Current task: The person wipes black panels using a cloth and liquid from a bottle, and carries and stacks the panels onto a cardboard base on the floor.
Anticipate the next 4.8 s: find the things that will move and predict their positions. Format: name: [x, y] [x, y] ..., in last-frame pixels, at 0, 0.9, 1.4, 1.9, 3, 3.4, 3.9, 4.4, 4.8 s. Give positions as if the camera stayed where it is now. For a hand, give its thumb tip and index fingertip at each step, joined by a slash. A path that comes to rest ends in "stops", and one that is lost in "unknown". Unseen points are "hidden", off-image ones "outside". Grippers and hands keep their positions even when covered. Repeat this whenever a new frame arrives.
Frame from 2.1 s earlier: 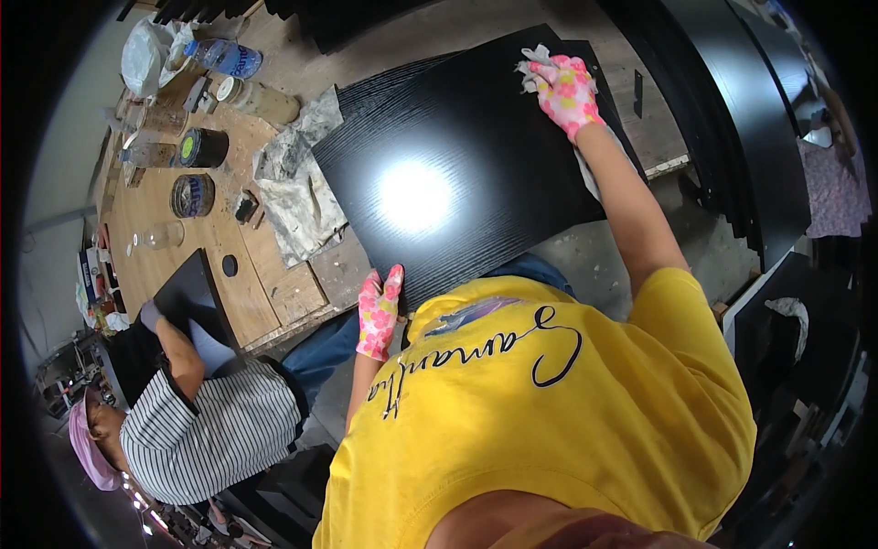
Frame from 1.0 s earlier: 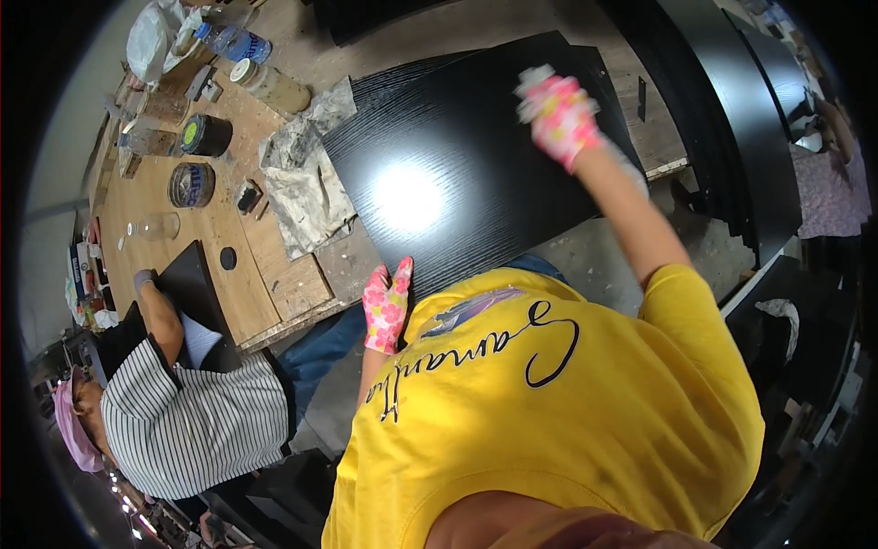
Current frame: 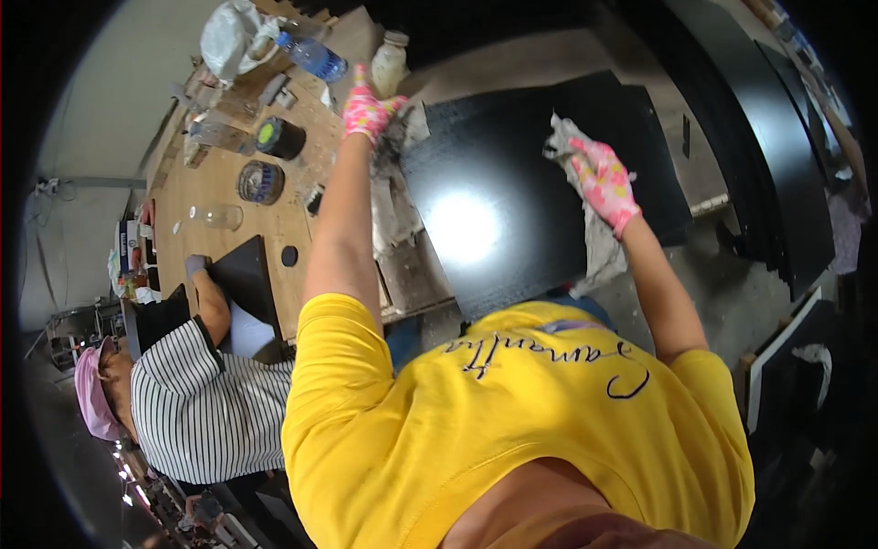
stained grey-white wiping cloth: [590, 199] [593, 200] [571, 216] [630, 176] [554, 100] [547, 116] [543, 227] [554, 247] [679, 222]
cloudy bottle with white cap: [390, 65] [404, 91] [525, 150] [439, 122] [327, 105] [348, 109] stops
left hand: [402, 100]/[357, 69] [396, 122]/[383, 84] [475, 154]/[510, 118] [469, 156]/[431, 125] [365, 110]/[331, 102] [423, 287]/[423, 289] [470, 296]/[474, 296] [430, 283]/[452, 293] [419, 266]/[437, 274]
right hand: [576, 163]/[571, 143] [582, 153]/[582, 132] [565, 155]/[545, 148] [616, 107]/[622, 95] [554, 89]/[569, 76] [546, 110]/[543, 91] [517, 222]/[501, 196] [561, 237]/[559, 205] [680, 170]/[681, 156]

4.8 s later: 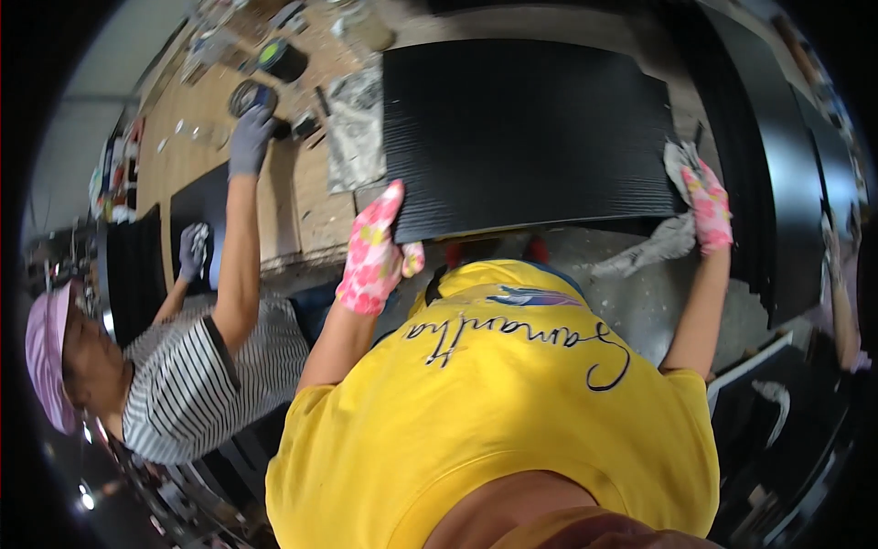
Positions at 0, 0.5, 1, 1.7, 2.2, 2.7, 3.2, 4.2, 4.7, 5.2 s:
stained grey-white wiping cloth: [675, 220] [665, 224] [504, 121] [527, 159] [502, 137] [481, 159] [494, 140] [548, 206] stops
black wood-grain panel: [528, 137] [522, 123] [533, 135] [550, 146] [550, 140] [541, 139] [533, 138] [525, 140] [533, 144] [532, 146]
left hand: [400, 190]/[418, 203] [405, 201]/[405, 200] [441, 223]/[446, 216] [484, 224]/[490, 215] [490, 234]/[485, 237] [489, 234]/[479, 246] [486, 234]/[479, 245] [446, 164]/[425, 167] [430, 150]/[418, 169] [437, 151]/[428, 164]
right hand: [688, 168]/[691, 158] [670, 175]/[673, 171] [422, 125]/[421, 117] [452, 161]/[444, 148] [467, 129]/[465, 120] [451, 151]/[444, 142] [476, 139]/[464, 129] [557, 170]/[545, 144] [702, 149]/[710, 148] [710, 140]/[717, 140]

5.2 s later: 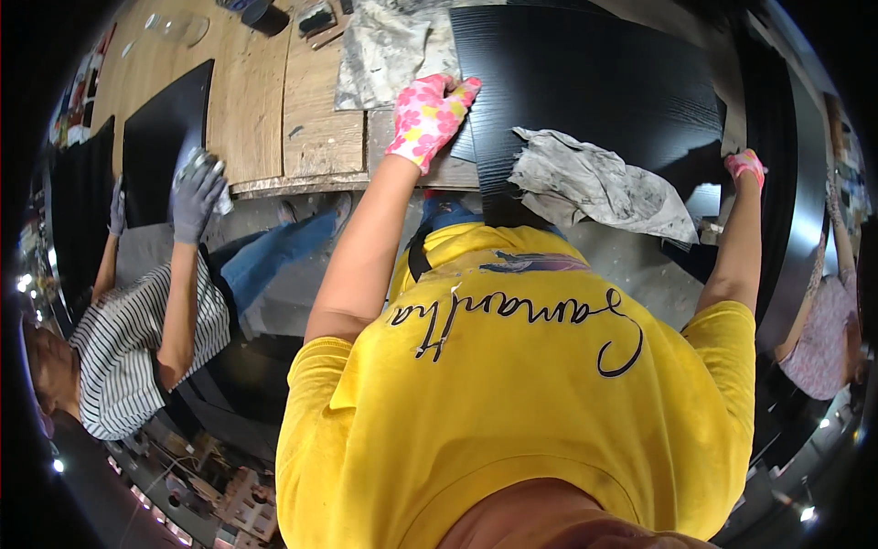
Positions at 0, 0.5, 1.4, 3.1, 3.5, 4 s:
stained grey-white wiping cloth: [593, 185] [593, 185] [600, 112] hidden [576, 102] [530, 55]
cloudy bottle with white cap: hidden hidden [422, 54] [421, 73] [354, 56] [498, 188]
left hand: [475, 86]/[456, 97] [375, 16]/[373, 11] [405, 76]/[419, 15] [388, 97]/[425, 40] [387, 72]/[357, 42] [478, 219]/[488, 155]
right hand: [732, 158]/[737, 160] [701, 136]/[715, 122] [598, 115]/[608, 79] unknown

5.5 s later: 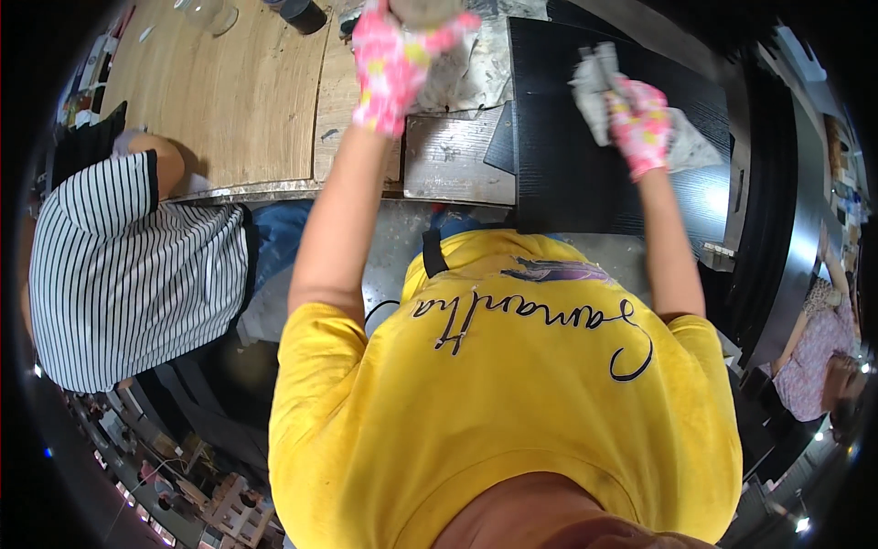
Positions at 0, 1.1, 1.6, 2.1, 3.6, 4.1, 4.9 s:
stained grey-white wiping cloth: [624, 110] [586, 123] [589, 120] [584, 125] [579, 124] [617, 131] [596, 126]
cloudy bottle with white cap: [423, 11] hidden hidden outside stops
left hand: [486, 22]/outside [483, 66]/[479, 53] [526, 179]/[533, 154] [529, 190]/[538, 164] [524, 178]/[531, 158] stops
right hand: [607, 96]/[613, 82] [560, 99]/[566, 89] [558, 96]/[562, 86] [552, 104]/[552, 90] [531, 102]/[533, 91] [571, 102]/[579, 84] [555, 99]/[573, 92]

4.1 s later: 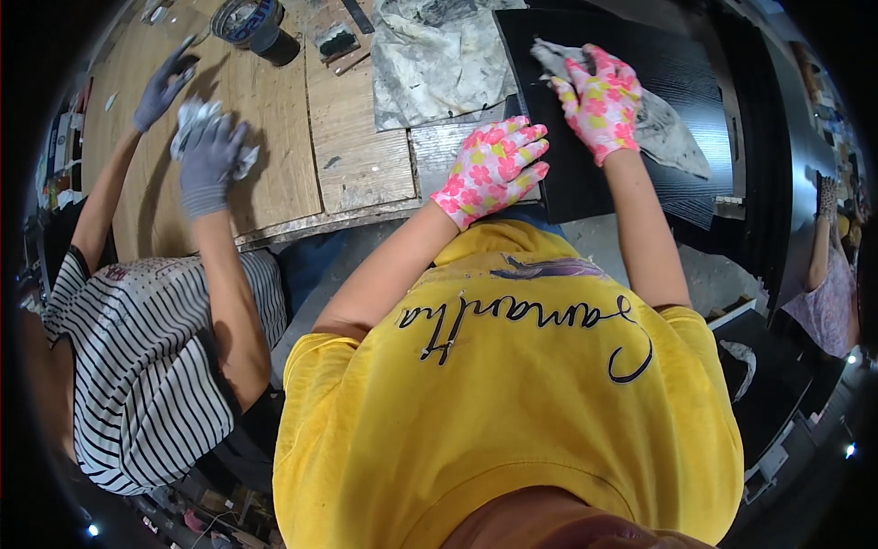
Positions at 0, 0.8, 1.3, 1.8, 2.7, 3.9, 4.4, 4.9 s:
stained grey-white wiping cloth: [620, 107] [602, 106] [594, 107] [588, 106] [586, 103] [652, 140] [644, 146] [649, 149]
cloudy bottle with white cap: outside outside outside outside outside outside outside [595, 142]
left hand: [542, 169]/[543, 148] [544, 172]/[548, 147] [545, 172]/[549, 148] [546, 172]/[550, 148] [546, 168]/[549, 148] outside outside [605, 172]/[554, 132]
right hand: [570, 86]/[574, 67] [555, 85]/[570, 75] [548, 84]/[566, 74] [546, 84]/[565, 74] [543, 82]/[564, 72] [642, 105]/[660, 111] [634, 116]/[649, 110] [638, 118]/[640, 104]

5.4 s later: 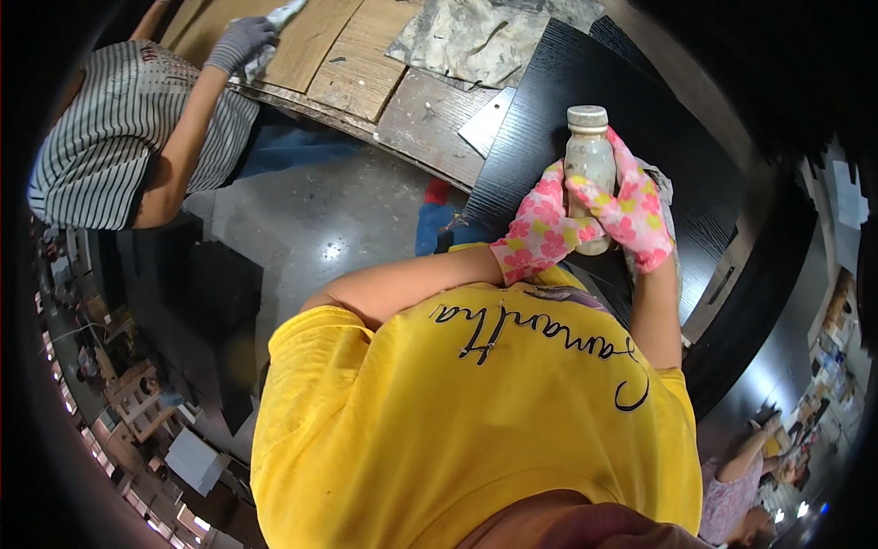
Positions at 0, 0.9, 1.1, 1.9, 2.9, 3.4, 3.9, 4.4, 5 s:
stained grey-white wiping cloth: [658, 213] [658, 213] [658, 213] [658, 213] [580, 118] [564, 101] stops
cloudy bottle with white cap: [589, 178] [588, 125] [586, 119] [596, 130] [502, 306] [480, 393] [476, 412] [558, 418] [552, 417]
left hand: [602, 221]/[586, 169] [520, 212]/[524, 186] [522, 210]/[524, 185] [533, 203]/[535, 174] [539, 327]/[497, 273] [506, 410]/[480, 368] [493, 424]/[477, 395] [559, 431]/[560, 398] [553, 429]/[557, 395]
right hand: [581, 185]/[603, 130] [581, 152]/[590, 96] [587, 147]/[588, 89] [586, 160]/[599, 102] [598, 164]/[622, 125] [603, 326]/[612, 312] [552, 375]/[556, 362] [594, 360]/[598, 344] [572, 360]/[574, 342]

